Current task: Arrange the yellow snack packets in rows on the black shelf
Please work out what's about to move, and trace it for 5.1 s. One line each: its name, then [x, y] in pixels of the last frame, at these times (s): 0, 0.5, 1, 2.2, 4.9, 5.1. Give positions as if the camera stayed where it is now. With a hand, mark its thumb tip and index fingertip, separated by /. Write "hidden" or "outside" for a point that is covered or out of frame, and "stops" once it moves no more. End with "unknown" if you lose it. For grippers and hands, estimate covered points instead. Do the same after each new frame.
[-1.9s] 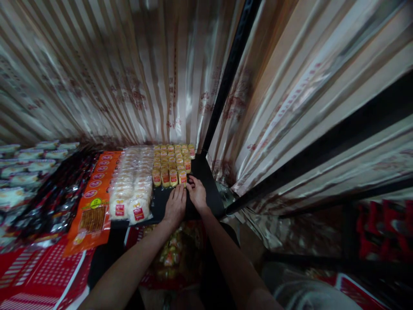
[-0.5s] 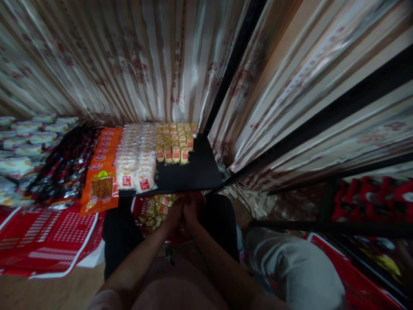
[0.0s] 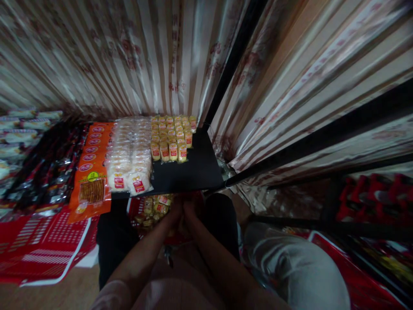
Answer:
yellow snack packet with red label: hidden [179, 199] [185, 196] [194, 144] [190, 144] [190, 144]
left hand: [183, 197]/[187, 196] [180, 208]/[180, 206] [182, 203]/[183, 200] [197, 157]/[195, 150] unknown

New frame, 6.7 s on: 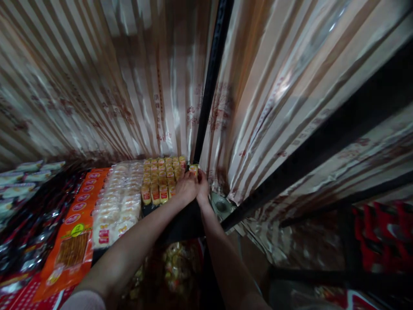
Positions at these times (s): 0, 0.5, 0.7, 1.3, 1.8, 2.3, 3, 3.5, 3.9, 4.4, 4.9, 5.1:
yellow snack packet with red label: [194, 171] [188, 165] hidden hidden hidden [184, 167] stops
yellow snack packet with red label: hidden hidden hidden hidden hidden hidden hidden hidden [163, 254] [158, 265] [178, 218] [188, 198]
left hand: [195, 180]/[195, 175] [190, 179]/[190, 170] [190, 178]/[190, 170] [189, 178]/[188, 172] [191, 182]/[192, 178] [191, 221]/[194, 207] [169, 263]/[175, 257] [171, 254]/[176, 249] unknown
right hand: [195, 176]/[196, 169] [189, 169]/[188, 166] [189, 170]/[187, 166] [188, 172]/[184, 166] [191, 178]/[188, 172] [194, 208]/[188, 198] [172, 245]/[170, 246] [174, 248]/[171, 244] [169, 256]/[164, 247] [164, 271]/[163, 260] [180, 229]/[179, 220] [190, 206]/[190, 199]

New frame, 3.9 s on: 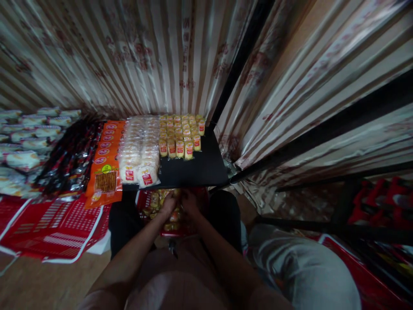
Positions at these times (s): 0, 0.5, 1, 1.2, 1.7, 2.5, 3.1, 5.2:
yellow snack packet with red label: [177, 195] [176, 198] [194, 168] [204, 154] [211, 135] [201, 132] stops
right hand: [182, 198]/[178, 191] [180, 205]/[179, 198] [196, 177]/[196, 171] [207, 161]/[207, 155] [213, 140]/[213, 137] [204, 134]/[204, 130] [210, 136]/[209, 133] [178, 205]/[173, 202]

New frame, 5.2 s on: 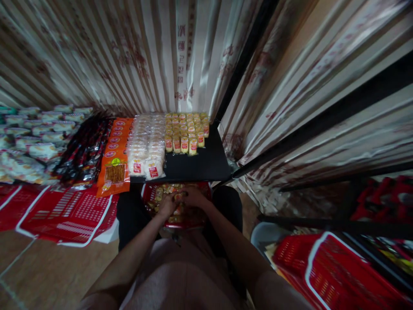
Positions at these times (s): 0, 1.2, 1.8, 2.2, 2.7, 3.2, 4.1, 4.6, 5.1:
yellow snack packet with red label: [179, 198] [212, 156] [214, 133] [209, 132] stops
left hand: [178, 200]/[177, 194] [211, 158]/[210, 158] [214, 140]/[212, 137] [211, 142]/[209, 138] [211, 143]/[210, 139] [210, 147]/[210, 148] unknown
right hand: [182, 198]/[177, 195] [213, 165]/[216, 156] [215, 138]/[218, 131] [210, 137]/[212, 132] [210, 142]/[209, 136] [211, 148]/[210, 141] unknown

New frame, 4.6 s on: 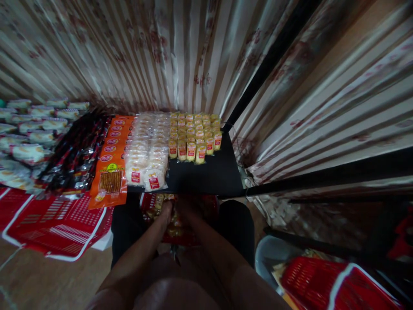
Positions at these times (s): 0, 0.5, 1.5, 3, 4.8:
yellow snack packet with red label: hidden [173, 205] [223, 166] [218, 144] [218, 146]
left hand: [174, 203]/[176, 203] [173, 212]/[172, 207] [215, 173]/[219, 165] [211, 163]/[215, 152] [174, 205]/[177, 204]

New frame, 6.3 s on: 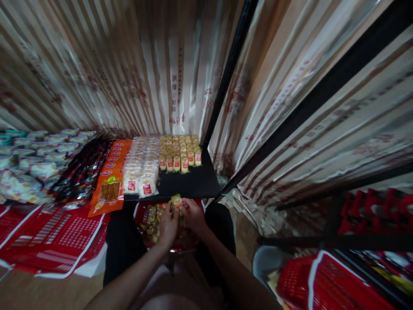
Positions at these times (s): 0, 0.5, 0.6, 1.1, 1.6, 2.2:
yellow snack packet with red label: [177, 202] [197, 171] [197, 168] [195, 162] stops
left hand: [176, 208]/[173, 202] [194, 176]/[192, 169] [195, 172]/[192, 166] [195, 167]/[192, 162] [196, 170]/[195, 167] [188, 169]/[182, 158]
right hand: [182, 207]/[179, 202] [199, 175]/[199, 170] [199, 172]/[199, 166] [197, 166]/[197, 161] [197, 169]/[195, 165] [200, 156]/[205, 152]

